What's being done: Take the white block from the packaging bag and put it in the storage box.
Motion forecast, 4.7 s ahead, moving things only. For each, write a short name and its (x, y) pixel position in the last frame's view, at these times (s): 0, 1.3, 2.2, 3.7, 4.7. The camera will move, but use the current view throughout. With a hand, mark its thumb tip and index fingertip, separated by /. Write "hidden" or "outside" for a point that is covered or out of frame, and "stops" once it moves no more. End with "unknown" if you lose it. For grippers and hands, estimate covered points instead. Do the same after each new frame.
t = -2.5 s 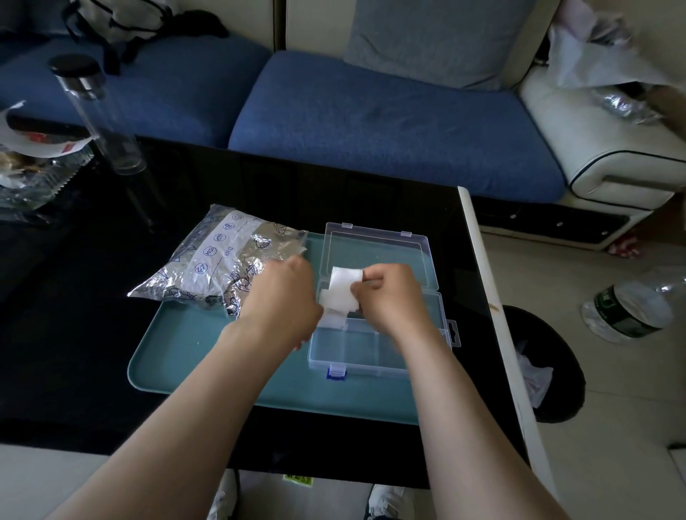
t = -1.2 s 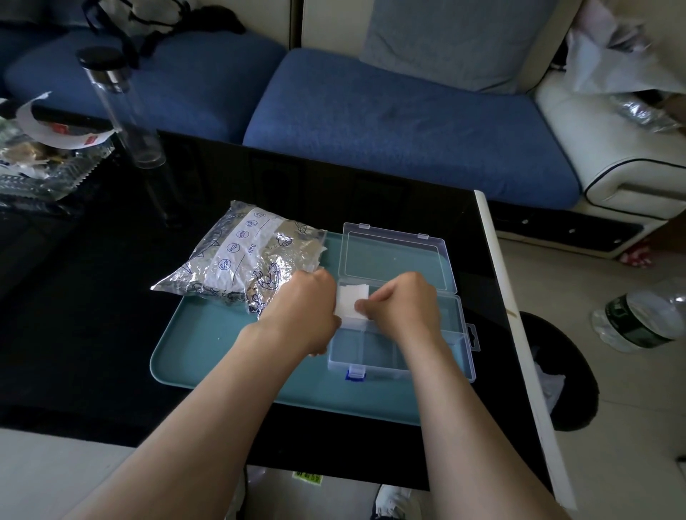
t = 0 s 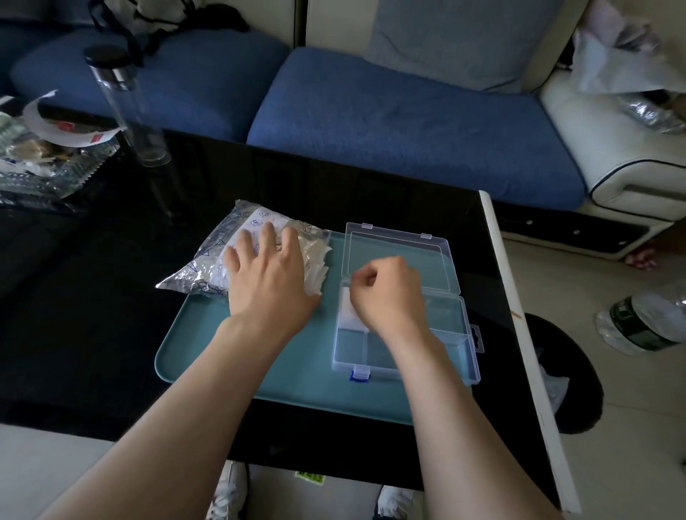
small stack of white square pads: hidden hidden (342, 241) (396, 308) (380, 252)
silver foil packaging bag: (244, 251) (229, 256) (225, 259) (236, 267) (236, 267)
left hand: (315, 294)/(287, 247) (265, 282)/(295, 238) (299, 284)/(309, 260) (380, 300)/(410, 308) (372, 269)/(398, 255)
right hand: (368, 281)/(353, 288) (310, 281)/(302, 292) (359, 243)/(347, 221) (478, 305)/(482, 290) (401, 260)/(403, 252)

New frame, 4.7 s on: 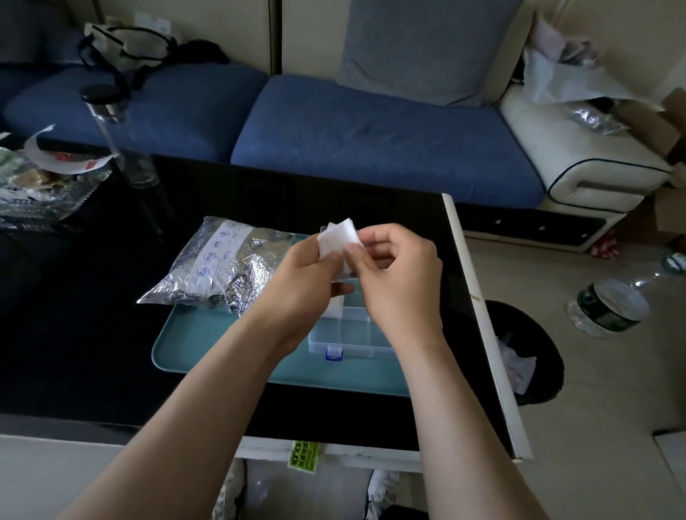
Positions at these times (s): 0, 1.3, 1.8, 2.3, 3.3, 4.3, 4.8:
small stack of white square pads: (339, 241) (343, 228) (344, 235) (343, 238) (363, 230) (364, 221) (345, 247)
left hand: (334, 256)/(356, 244) (335, 237)/(367, 237) (329, 236)/(356, 232) (326, 246)/(362, 238) (344, 236)/(348, 230) (336, 233)/(346, 235) (347, 242)/(349, 246)
right hand: (356, 246)/(357, 239) (342, 228)/(352, 230) (362, 235)/(357, 218) (343, 242)/(344, 223) (360, 236)/(374, 220) (363, 230)/(373, 218) (334, 282)/(339, 205)

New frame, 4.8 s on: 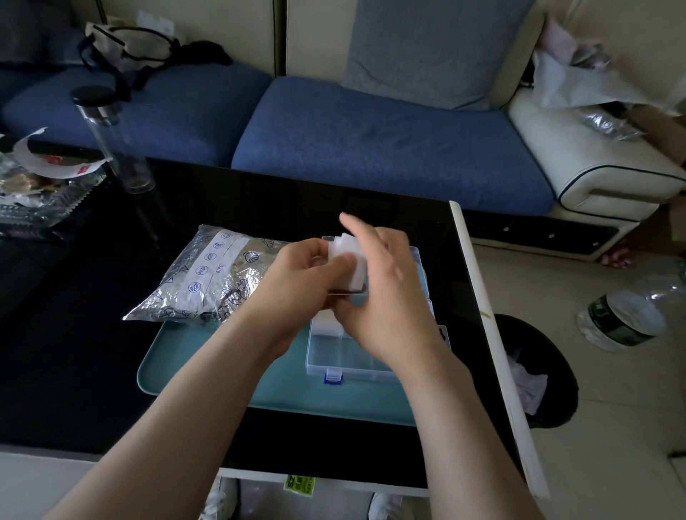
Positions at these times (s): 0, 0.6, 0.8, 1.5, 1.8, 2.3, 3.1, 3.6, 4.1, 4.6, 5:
small stack of white square pads: (347, 264) (347, 279) (335, 264) (350, 272) (363, 297) (327, 309) hidden hidden hidden hidden hidden
fanned bunch of white square pads: hidden hidden hidden hidden hidden hidden hidden (272, 268) (271, 269) (276, 273) (287, 283)
silver foil packaging bag: (210, 277) (210, 277) (210, 277) (210, 277) (210, 277) (210, 277) (197, 270) stops
left hand: (349, 259)/(351, 262) (336, 287)/(360, 284) (326, 278)/(352, 264) (315, 271)/(325, 251) (306, 319)/(315, 299) (303, 339)/(309, 319) (281, 270)/(272, 246) (244, 275)/(242, 254) (245, 279)/(244, 251) (266, 290)/(272, 268) (262, 304)/(277, 261)
right hand: (335, 302)/(341, 218) (334, 303)/(332, 233) (345, 280)/(350, 229) (376, 268)/(359, 271) (385, 298)/(372, 307) (353, 312)/(344, 313) (333, 302)/(327, 310) (271, 291)/(275, 283) (267, 282)/(270, 296) (272, 283)/(269, 289) (288, 291)/(289, 278)

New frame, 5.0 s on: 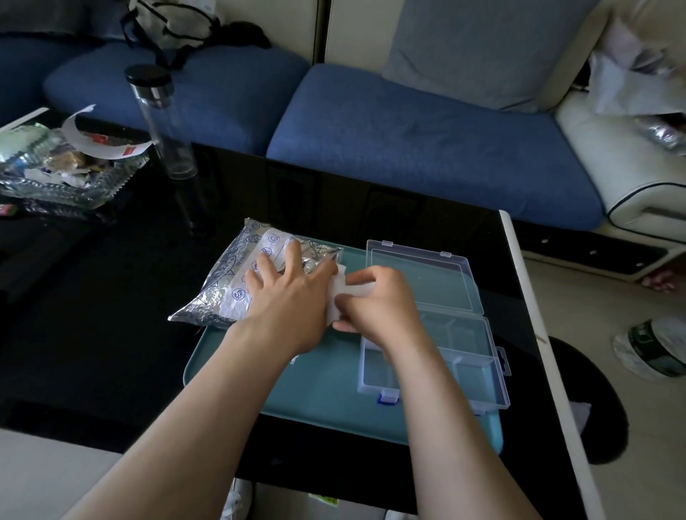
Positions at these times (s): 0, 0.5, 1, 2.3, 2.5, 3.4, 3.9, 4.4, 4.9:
fanned bunch of white square pads: (342, 292) (343, 292) (341, 294) (401, 280) (412, 263) (386, 265) (421, 274) (411, 264) (417, 256)
left hand: (313, 312)/(330, 267) (328, 316)/(336, 275) (328, 315)/(331, 263) (346, 333)/(361, 274) (367, 261)/(372, 235) (387, 272)/(383, 266) (406, 277)/(423, 270) (399, 265)/(403, 260) (400, 263)/(414, 254)
right hand: (342, 300)/(345, 286) (322, 276)/(324, 291) (344, 287)/(343, 278) (432, 280)/(422, 277) (445, 267)/(436, 261) (488, 287)/(496, 250) (459, 275)/(451, 262) (503, 266)/(495, 249) (459, 254)/(461, 250)

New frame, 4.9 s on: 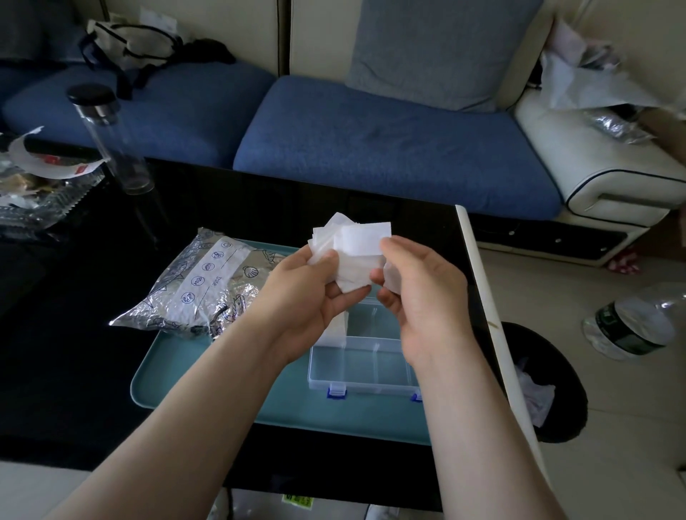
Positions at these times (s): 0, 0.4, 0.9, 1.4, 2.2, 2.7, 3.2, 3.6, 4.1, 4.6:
fanned bunch of white square pads: (349, 250) (345, 247) (341, 248) (335, 252) (334, 259) (341, 250) (344, 248) (334, 248) (332, 242) (338, 244)
left hand: (335, 258)/(349, 249) (332, 254)/(346, 246) (327, 252)/(342, 247) (333, 261)/(338, 252) (326, 270)/(334, 254) (330, 262)/(346, 248) (336, 260)/(350, 247) (325, 253)/(335, 244) (323, 256)/(335, 243) (333, 251)/(340, 239)
right hand: (384, 245)/(387, 241) (376, 259)/(376, 256) (373, 255)/(376, 252) (362, 264)/(365, 232) (390, 241)/(384, 265) (354, 262)/(364, 251) (350, 256)/(360, 252) (386, 253)/(385, 237) (360, 266)/(359, 265) (368, 261)/(383, 233)

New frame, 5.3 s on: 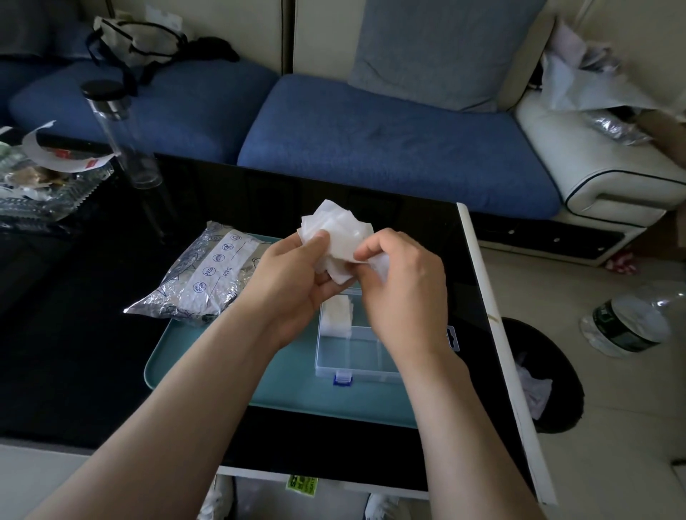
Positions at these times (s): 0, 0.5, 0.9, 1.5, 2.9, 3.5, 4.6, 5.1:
fanned bunch of white square pads: (338, 238) (330, 239) (351, 235) (350, 234) (346, 239) (341, 240) (354, 260) (359, 271)
left hand: (327, 238)/(344, 239) (325, 249)/(331, 239) (328, 233)/(356, 244) (338, 236)/(358, 249) (349, 240)/(353, 239) (348, 252)/(353, 243) (316, 265)/(350, 252) (349, 267)/(345, 287)
right hand: (364, 264)/(361, 255) (398, 249)/(398, 238) (354, 252)/(360, 248) (359, 256)/(362, 250) (369, 256)/(374, 261) (375, 243)/(388, 232) (383, 255)/(371, 235) (336, 300)/(355, 241)

